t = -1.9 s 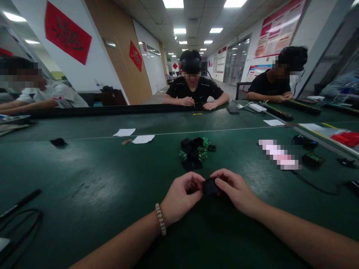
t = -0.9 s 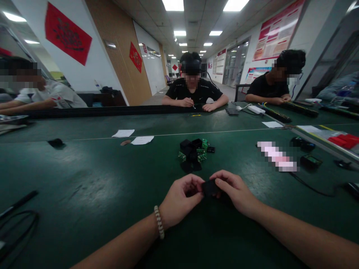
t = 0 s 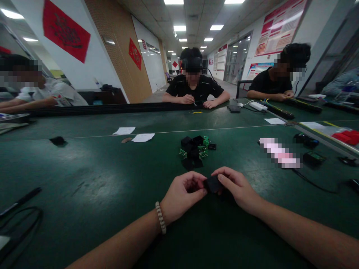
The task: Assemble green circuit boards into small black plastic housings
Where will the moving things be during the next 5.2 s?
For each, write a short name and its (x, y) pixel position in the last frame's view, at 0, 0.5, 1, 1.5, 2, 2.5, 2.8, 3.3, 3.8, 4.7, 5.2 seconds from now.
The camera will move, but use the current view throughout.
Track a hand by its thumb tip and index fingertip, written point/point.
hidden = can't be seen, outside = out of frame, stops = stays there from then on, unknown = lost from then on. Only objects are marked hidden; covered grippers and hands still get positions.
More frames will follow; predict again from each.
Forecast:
left hand: (208, 192)/(207, 184) (207, 191)/(208, 182) (206, 189)/(208, 183) (206, 192)/(207, 185) (204, 189)/(206, 182) (205, 188)/(206, 178) (205, 190)/(206, 179) (205, 190)/(206, 181) (205, 188)/(205, 181) (202, 187)/(203, 178) (205, 189)/(205, 178)

